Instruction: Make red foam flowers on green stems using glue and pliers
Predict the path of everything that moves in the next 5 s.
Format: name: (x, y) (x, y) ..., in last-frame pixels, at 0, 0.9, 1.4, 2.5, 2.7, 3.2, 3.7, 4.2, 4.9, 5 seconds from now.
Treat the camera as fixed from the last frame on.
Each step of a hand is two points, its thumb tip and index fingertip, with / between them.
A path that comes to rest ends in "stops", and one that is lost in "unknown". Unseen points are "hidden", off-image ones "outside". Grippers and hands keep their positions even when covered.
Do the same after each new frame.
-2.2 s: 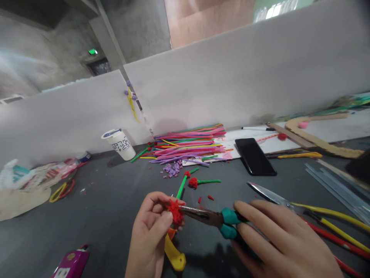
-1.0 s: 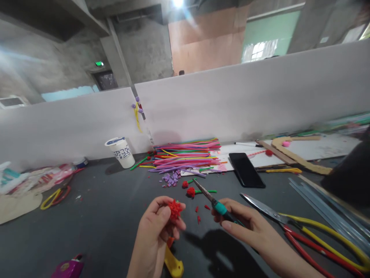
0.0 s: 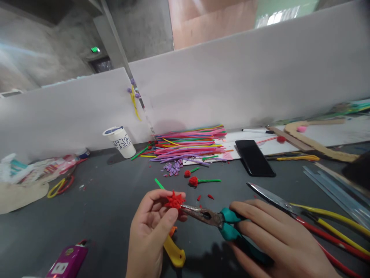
red flower on green stem: (175, 202) (175, 200) (175, 203) (177, 214) (176, 214) (176, 216) stops
teal-handled needle-nose pliers: (220, 220) (216, 220) (222, 211) (222, 216) (222, 218) (218, 221) stops
left hand: (179, 203)/(171, 196) (179, 201)/(176, 191) (175, 196)/(175, 192) (176, 206)/(174, 195) (172, 208)/(172, 198) (173, 207)/(176, 203) stops
right hand: (239, 236)/(234, 236) (234, 234)/(226, 240) (234, 226)/(234, 230) (238, 228)/(231, 233) (237, 230)/(232, 236) (234, 235)/(235, 245) (233, 233)/(226, 241) (233, 232)/(228, 238) stops

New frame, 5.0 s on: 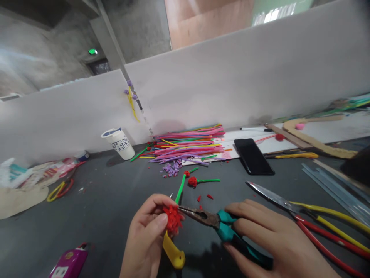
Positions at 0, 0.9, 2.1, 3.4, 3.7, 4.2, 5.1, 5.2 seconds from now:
red flower on green stem: (173, 219) (173, 220) (173, 219) (171, 215) (172, 215) (172, 215) (177, 211) (176, 211)
left hand: (168, 209)/(174, 206) (170, 210)/(175, 207) (168, 210)/(174, 206) (173, 211)/(175, 204) (173, 211)/(175, 203) (173, 211)/(175, 204) (180, 209)/(179, 204) (179, 208)/(176, 202)
right hand: (232, 234)/(228, 241) (235, 227)/(233, 239) (234, 227)/(230, 235) (231, 231)/(228, 241) (230, 231)/(227, 243) (232, 232)/(229, 242) (237, 229)/(231, 239) (233, 229)/(228, 236)

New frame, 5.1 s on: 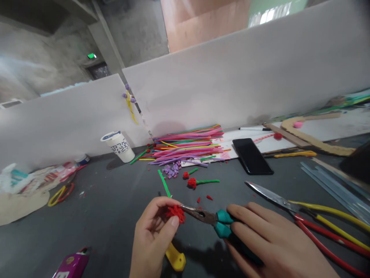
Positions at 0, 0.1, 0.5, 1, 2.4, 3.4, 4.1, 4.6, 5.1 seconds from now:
left hand: (178, 211)/(178, 206) (177, 211)/(175, 204) (175, 214)/(173, 205) (173, 214)/(171, 204) (179, 213)/(178, 208) (176, 212)/(177, 206) (173, 214)/(167, 198) (177, 217)/(168, 200) (179, 213)/(178, 202)

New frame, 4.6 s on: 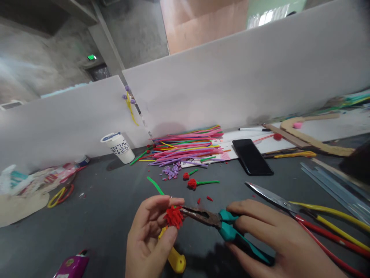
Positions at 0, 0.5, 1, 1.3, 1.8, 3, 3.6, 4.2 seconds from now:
left hand: (178, 218)/(168, 201) (180, 214)/(178, 203) (178, 217)/(178, 204) (184, 221)/(179, 205) (176, 211)/(172, 201) (175, 214)/(170, 204) (178, 217)/(173, 207) (178, 214)/(174, 205)
right hand: (237, 234)/(228, 238) (235, 232)/(226, 237) (236, 232)/(228, 240) (236, 232)/(229, 241) (233, 229)/(227, 235) (236, 232)/(229, 235) (234, 230)/(227, 242) (231, 225)/(227, 232)

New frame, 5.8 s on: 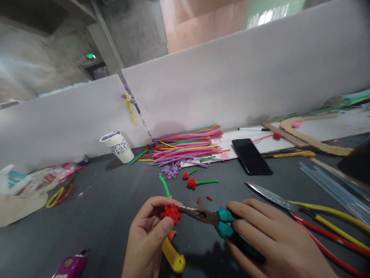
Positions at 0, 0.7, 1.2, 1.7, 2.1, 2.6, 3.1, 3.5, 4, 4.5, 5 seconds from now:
teal-handled needle-nose pliers: (216, 219) (217, 219) (216, 217) (218, 217) (216, 219) (216, 219) (216, 219) (216, 219) (214, 218) (216, 218) (220, 212)
left hand: (175, 212)/(172, 204) (175, 214)/(173, 205) (174, 215)/(172, 205) (172, 212)/(168, 197) (176, 216)/(174, 201) (178, 214)/(177, 202) (176, 213)/(175, 202) (173, 210)/(175, 204) (175, 211)/(171, 201) (175, 209)/(172, 202) (170, 205)/(168, 198)

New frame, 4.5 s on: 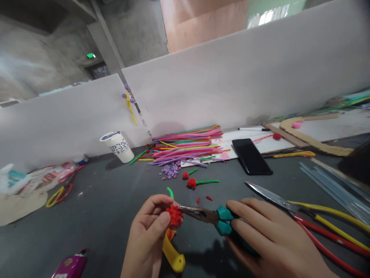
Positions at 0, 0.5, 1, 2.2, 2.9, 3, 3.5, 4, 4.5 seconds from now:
right hand: (234, 223)/(230, 233) (233, 224)/(230, 229) (234, 227)/(223, 233) (231, 226)/(227, 233) (233, 225)/(229, 235) (233, 225)/(228, 234) (235, 227)/(230, 233) (236, 228)/(227, 235) (226, 232)/(229, 237)

